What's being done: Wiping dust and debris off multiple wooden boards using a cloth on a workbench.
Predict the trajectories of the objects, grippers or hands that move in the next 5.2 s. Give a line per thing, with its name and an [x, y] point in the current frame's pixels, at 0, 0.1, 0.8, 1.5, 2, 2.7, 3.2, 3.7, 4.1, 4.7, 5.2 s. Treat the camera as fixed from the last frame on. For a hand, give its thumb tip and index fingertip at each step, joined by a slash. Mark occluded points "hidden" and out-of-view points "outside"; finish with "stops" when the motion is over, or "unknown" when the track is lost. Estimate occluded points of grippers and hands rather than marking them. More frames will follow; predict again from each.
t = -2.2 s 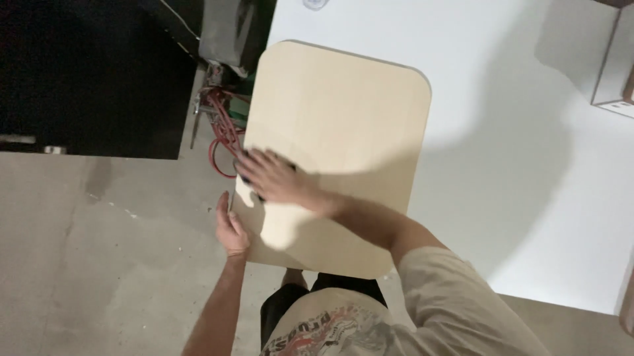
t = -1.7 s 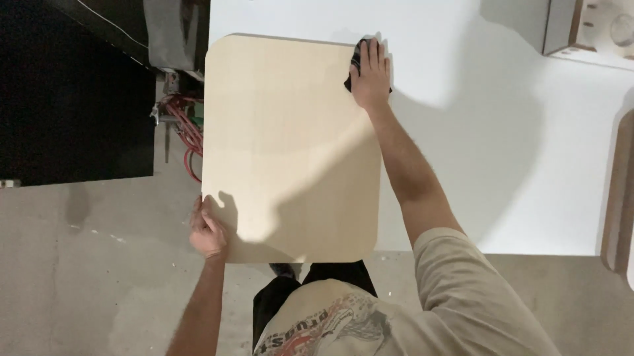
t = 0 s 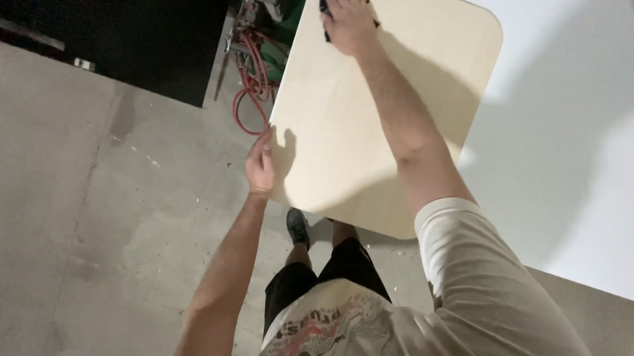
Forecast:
black and grey striped cloth: hidden [315, 58] [415, 196] [222, 225] [212, 202] [224, 201] [147, 302] [139, 274] [189, 252] [203, 306] [185, 250]
left hand: [265, 146]/[270, 130] [258, 143]/[260, 126] [255, 188]/[262, 172] [233, 234]/[234, 231] [239, 249]/[240, 251] [238, 211]/[238, 211] [148, 262]/[150, 261] [67, 301]/[68, 291] [158, 279]/[165, 274] [198, 285]/[190, 283] [121, 261]/[111, 261]

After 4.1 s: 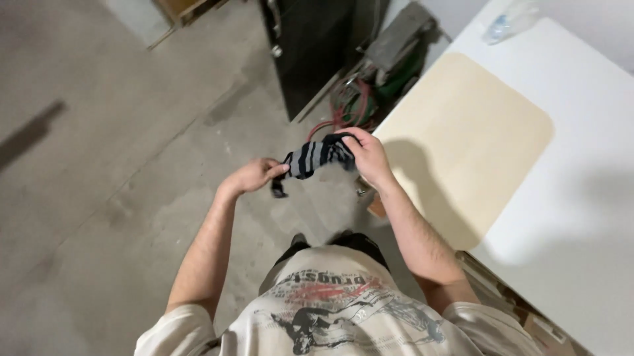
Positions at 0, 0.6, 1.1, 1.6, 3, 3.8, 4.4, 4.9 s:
black and grey striped cloth: [315, 157] [322, 186] [315, 154] [292, 164] [278, 183] [291, 175] [287, 178] [318, 186]
left hand: [287, 165]/[283, 171] [329, 167]/[322, 166] [290, 132]/[273, 136] [275, 127]/[268, 133] [273, 145]/[270, 142] [277, 182]/[282, 167] [280, 160]/[279, 162] [303, 174]/[306, 164]
right hand: [343, 135]/[335, 130] [344, 171]/[347, 170] [341, 161]/[345, 160] [305, 169]/[318, 156] [304, 172]/[306, 187] [315, 172]/[311, 169] [303, 177]/[305, 171] [324, 155]/[323, 155]

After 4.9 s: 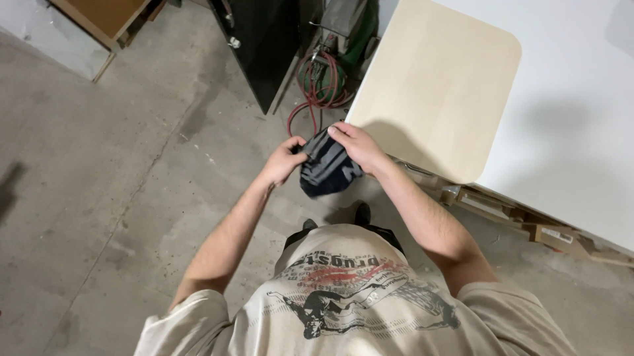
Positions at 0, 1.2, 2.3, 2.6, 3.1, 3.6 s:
black and grey striped cloth: [326, 164] [365, 173] [409, 94] [456, 71] [361, 81] [441, 153]
left hand: [307, 158]/[306, 148] [358, 150]/[347, 147] [352, 120]/[347, 111] [350, 125]/[344, 115] [355, 120]/[343, 110] [348, 115]/[339, 110]
right hand: [326, 131]/[323, 132] [365, 161]/[367, 161] [410, 86]/[411, 91] [447, 70]/[447, 71] [357, 89]/[356, 81] [431, 160]/[435, 145]

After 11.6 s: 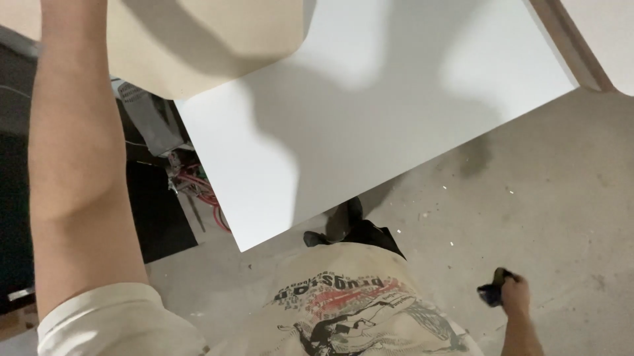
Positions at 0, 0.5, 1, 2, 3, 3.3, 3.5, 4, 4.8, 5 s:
black and grey striped cloth: [496, 288] [435, 234] [492, 192] [545, 158] [483, 3] [387, 23] [384, 85] [469, 17] [547, 105] [503, 152]
light wooden board with rounded corners: hidden hidden [401, 44] [472, 74] [477, 69] stops
right hand: [507, 282]/[510, 276] [423, 206]/[420, 201] [483, 174]/[468, 164] [531, 139]/[520, 144] [478, 8]/outside [388, 33]/[383, 22] [391, 94]/[384, 85] [469, 29]/[460, 16] [543, 112]/[539, 90] [499, 153]/[488, 139]

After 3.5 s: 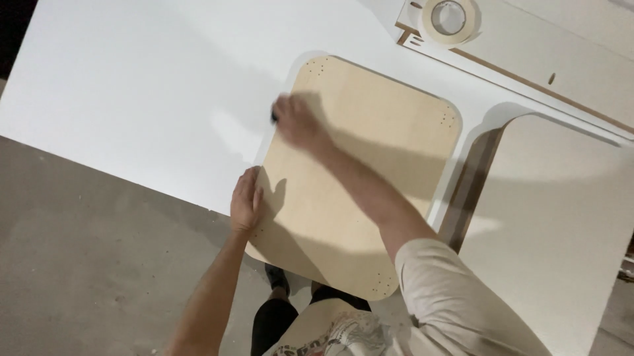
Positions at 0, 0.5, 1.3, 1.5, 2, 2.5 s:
black and grey striped cloth: [281, 112] [405, 127] [376, 262] [304, 262] [421, 113] [400, 240]
left hand: [262, 187]/[256, 167] [255, 187]/[255, 170] [222, 209]/[227, 196] [260, 190]/[263, 176] [272, 193]/[269, 177] [271, 194]/[269, 178]
right hand: [281, 125]/[279, 111] [397, 138]/[398, 118] [370, 264]/[380, 244] [301, 260]/[304, 240] [424, 109]/[429, 85] [407, 234]/[412, 211]

